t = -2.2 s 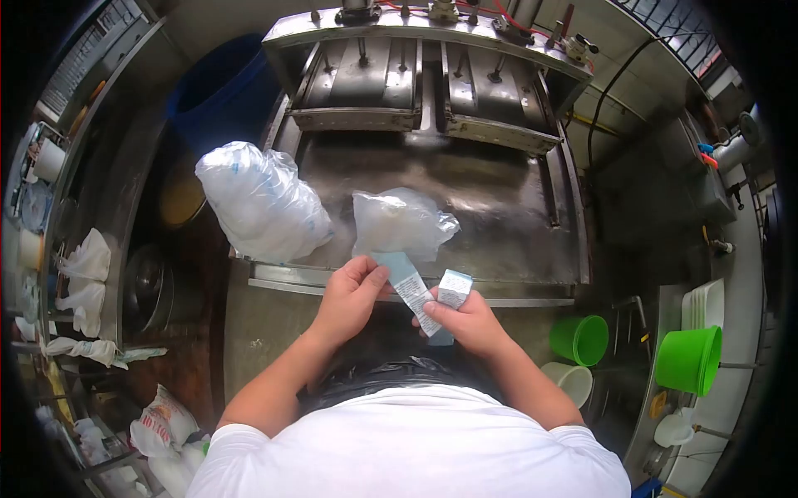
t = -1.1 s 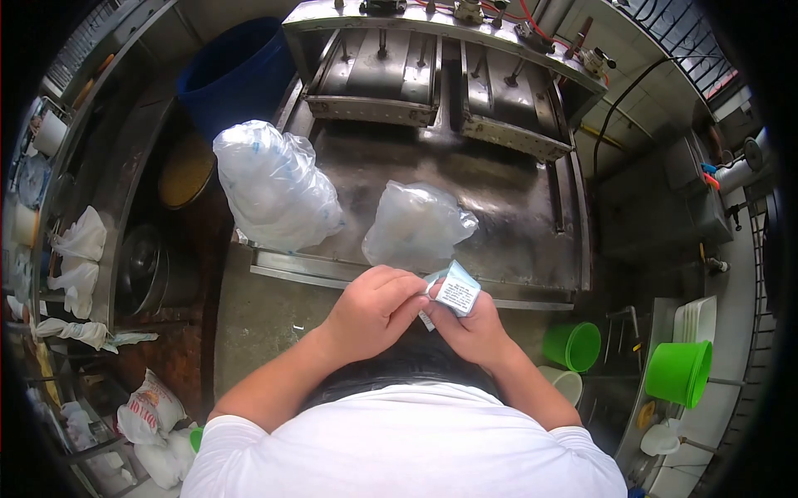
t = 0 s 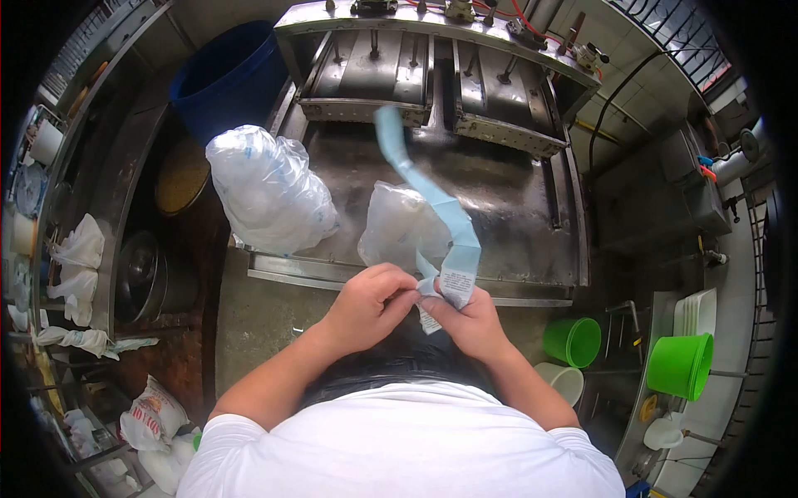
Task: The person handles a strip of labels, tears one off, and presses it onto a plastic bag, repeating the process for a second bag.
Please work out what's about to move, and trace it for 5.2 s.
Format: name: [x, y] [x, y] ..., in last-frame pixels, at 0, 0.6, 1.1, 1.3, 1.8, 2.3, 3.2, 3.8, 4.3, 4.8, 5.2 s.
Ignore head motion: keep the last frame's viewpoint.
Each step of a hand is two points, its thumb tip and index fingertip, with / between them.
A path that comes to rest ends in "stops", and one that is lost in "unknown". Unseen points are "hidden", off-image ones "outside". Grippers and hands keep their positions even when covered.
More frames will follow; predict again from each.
light blue strip of labels: [454, 255] [452, 255] [452, 265] [451, 265] [451, 272] [449, 284] [457, 297] [462, 285] [471, 300] [463, 269] [451, 243]
small printed label: hidden hidden hidden hidden hidden [422, 295] [440, 308] [428, 296] [402, 281] [412, 218] [408, 212]
left hand: [414, 295]/[413, 286] [416, 292]/[418, 291] [411, 293]/[417, 295] [410, 292]/[408, 283] [415, 304]/[417, 290] [402, 293]/[404, 290] [421, 291]/[433, 280] [417, 287]/[417, 276] [391, 278]/[389, 276] [405, 225]/[400, 222] [406, 227]/[395, 217]
right hand: [428, 301]/[422, 290] [436, 293]/[426, 280] [435, 293]/[422, 281] [437, 289]/[425, 277] [433, 297]/[421, 291] [431, 306]/[421, 299] [449, 277]/[446, 267] [443, 286]/[442, 277] [468, 281]/[470, 268] [450, 261]/[451, 248] [428, 243]/[424, 226]

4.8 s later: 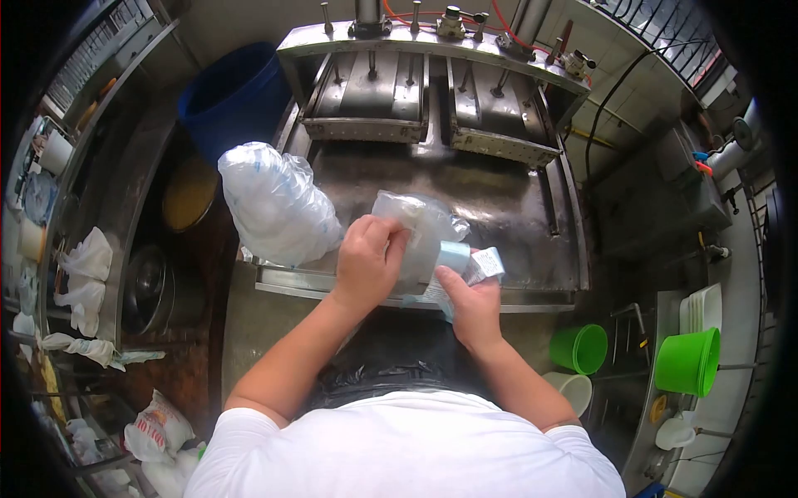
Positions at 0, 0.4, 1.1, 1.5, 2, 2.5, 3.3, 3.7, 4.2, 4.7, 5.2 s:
light blue strip of labels: [459, 270] [446, 245] [465, 256] [476, 284] [483, 286] [450, 287] [436, 275] [431, 280] [434, 285] [449, 286] [469, 284]
clear plastic bag: [421, 230] [405, 225] [407, 229] [425, 234] [411, 205] [416, 209] stops
clear plastic bag: hidden hidden hidden hidden hidden hidden hidden [255, 186] [254, 179] [369, 104] [421, 134]
small printed label: [409, 224] [405, 218] [403, 204] [420, 219] [406, 188] [417, 186] [417, 186] [417, 186] [417, 186] [417, 186] hidden
left hand: [403, 231]/[398, 228] [404, 233]/[393, 224] [375, 236]/[363, 224] [422, 265]/[387, 219] [405, 245]/[381, 227] [421, 268]/[422, 273] [287, 210]/[251, 198] [225, 166]/[221, 165] [212, 153]/[211, 150] [312, 34]/[331, 45] [374, 61]/[394, 81]
right hand: [446, 262]/[447, 251] [425, 246]/[420, 230] [443, 257]/[441, 245] [473, 272]/[471, 266] [478, 283]/[472, 275] [442, 300]/[433, 290] [422, 285]/[420, 278] [421, 284]/[418, 279] [427, 286]/[424, 280] [442, 285]/[438, 278] [464, 284]/[459, 278]

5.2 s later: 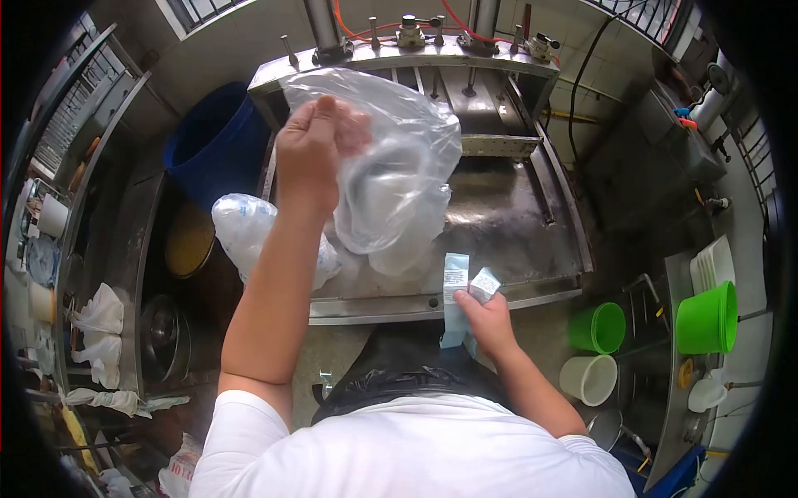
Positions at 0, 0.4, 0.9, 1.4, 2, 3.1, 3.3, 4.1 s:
light blue strip of labels: [465, 290] [468, 277] [454, 220] [454, 233] [461, 206] [475, 252] [471, 241] [436, 266]
clear plastic bag: [387, 156] [407, 188] [394, 197] [397, 214] [394, 196] [416, 232] [412, 234] [379, 255]
left hand: [328, 95]/[352, 109] [420, 231]/[399, 193] [367, 202]/[384, 206] [384, 235]/[386, 237] [386, 208]/[387, 195] [397, 226]/[403, 227] [396, 250]/[405, 249] [366, 262]/[370, 255]
right hand: [460, 291]/[455, 286] [463, 269]/[458, 262] [460, 203]/[447, 193] [451, 225]/[446, 219] [458, 209]/[446, 193] [463, 233]/[454, 226] [460, 234]/[452, 227] [418, 271]/[417, 263]

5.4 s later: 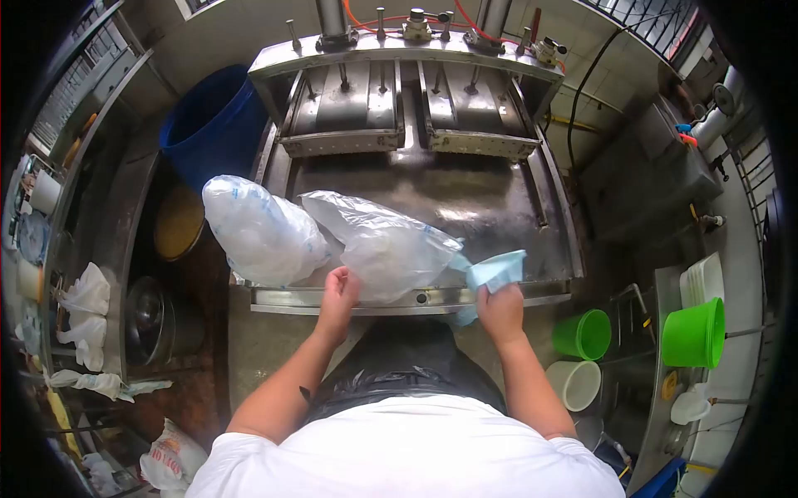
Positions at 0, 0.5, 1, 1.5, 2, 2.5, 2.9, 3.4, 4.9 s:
light blue strip of labels: [489, 274] [458, 281] [461, 274] [449, 266] [468, 279] [466, 223] [480, 241] [456, 278] [440, 298]
clear plastic bag: [384, 249] [398, 212] [404, 206] [396, 226] [395, 221] [404, 211] [400, 222] [390, 220] [390, 220]
left hand: [348, 268]/[353, 271] [391, 252]/[380, 241] [387, 242]/[374, 234] [382, 250]/[383, 244] [373, 260]/[352, 242] [380, 210]/[385, 206] [376, 241]/[380, 240] [384, 267]/[377, 253] [415, 299]/[417, 288]
right hand: [484, 282]/[487, 271] [455, 276]/[453, 267] [460, 263]/[458, 252] [448, 248]/[448, 240] [466, 263]/[468, 257] [471, 198]/[469, 191] [475, 227]/[476, 218] [453, 278]/[451, 275] [426, 305]/[423, 295]

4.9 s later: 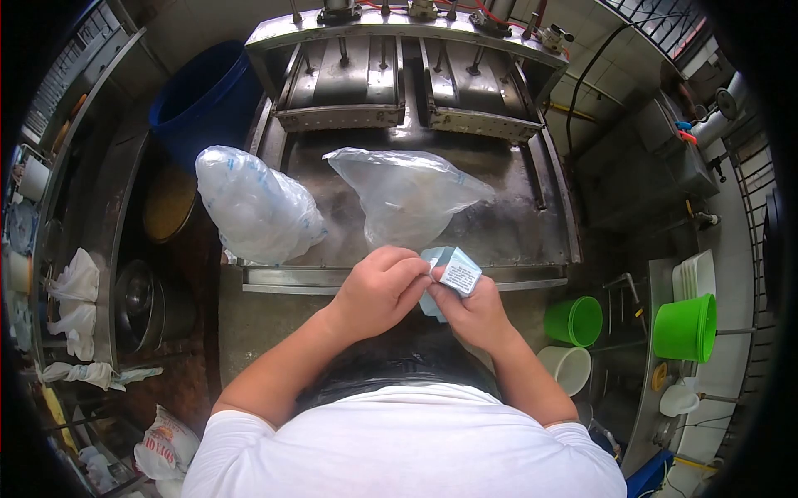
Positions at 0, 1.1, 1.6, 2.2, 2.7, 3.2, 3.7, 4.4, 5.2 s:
light blue strip of labels: [449, 276] [439, 271] [443, 269] [457, 272] [495, 246] [488, 158] [453, 159] [448, 166] [448, 281]
small printed label: [430, 264] [419, 261] [431, 263] [414, 179] [415, 173] [420, 177] [408, 176] [410, 190] [402, 191]
left hand: [423, 277]/[426, 266] [398, 245]/[397, 241] [416, 256]/[414, 244] [413, 186]/[408, 180] [413, 170]/[404, 168] [419, 174]/[401, 168] [393, 161]/[381, 167] [407, 233]/[378, 191] [216, 198]/[206, 197]
right hand: [434, 284]/[430, 273] [440, 272]/[431, 264] [440, 270]/[429, 256] [467, 267]/[460, 257] [505, 246]/[502, 234] [433, 167]/[458, 145] [426, 175]/[442, 155] [423, 188]/[433, 162] [454, 265]/[451, 260]

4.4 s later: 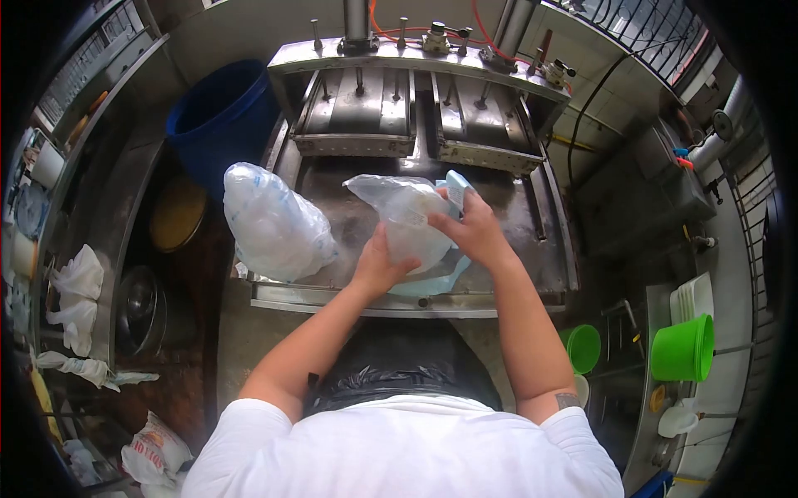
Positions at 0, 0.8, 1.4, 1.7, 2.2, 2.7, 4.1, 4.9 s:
light blue strip of labels: [456, 197] [452, 303] [447, 302] [456, 285] [357, 268] [321, 254] [299, 235] [352, 219]
clear plastic bag: hidden [259, 208] [230, 159] [288, 118] [179, 161] [151, 198] [238, 274] [273, 296]
stack of blue-printed plastic bags: [277, 223] [277, 223] [271, 195] [316, 151] [227, 175] [208, 202] [251, 173] [279, 205]
left hand: [416, 258]/[390, 217] [243, 211]/[232, 209] [139, 122]/[160, 130] [163, 62]/[193, 78] [72, 160]/[76, 150] [56, 208]/[57, 201] [205, 190]/[206, 194] [253, 238]/[258, 245]
right hand: [433, 216]/[443, 193] [458, 288]/[455, 284] [443, 291]/[441, 286] [447, 279]/[446, 268] [337, 279]/[333, 257] [291, 255]/[289, 245] [284, 200]/[284, 200] [318, 230]/[327, 243]

